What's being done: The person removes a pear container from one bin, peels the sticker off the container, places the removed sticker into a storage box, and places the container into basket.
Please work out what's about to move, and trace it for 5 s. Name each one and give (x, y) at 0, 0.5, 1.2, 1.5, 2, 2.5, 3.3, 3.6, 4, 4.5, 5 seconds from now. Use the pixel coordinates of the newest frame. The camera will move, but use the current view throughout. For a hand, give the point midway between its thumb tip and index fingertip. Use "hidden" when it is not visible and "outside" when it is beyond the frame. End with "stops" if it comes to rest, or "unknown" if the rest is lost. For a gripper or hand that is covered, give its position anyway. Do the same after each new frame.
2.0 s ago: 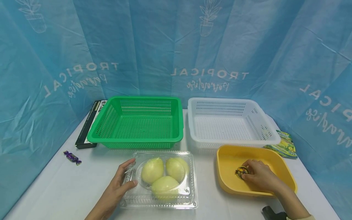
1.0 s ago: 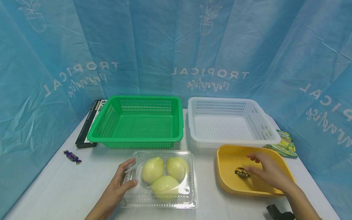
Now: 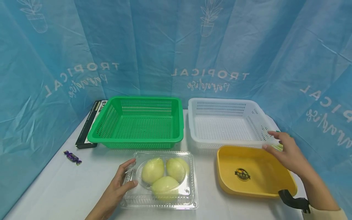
clear plastic container of pears: (161, 180) (161, 180) (161, 180) (161, 180) (161, 180) (161, 180) (163, 180) (164, 179) (164, 175) (176, 157) (189, 138)
right hand: (260, 138) (262, 132) stops

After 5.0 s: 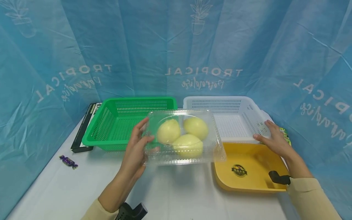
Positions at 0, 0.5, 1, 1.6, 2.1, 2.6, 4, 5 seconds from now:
clear plastic container of pears: (183, 137) (194, 123) (206, 118) (216, 116) (220, 116) (221, 118) (223, 124) (225, 125)
left hand: (147, 127) (161, 113) (175, 107) (188, 101) (194, 101) (198, 104) (201, 112) (199, 115)

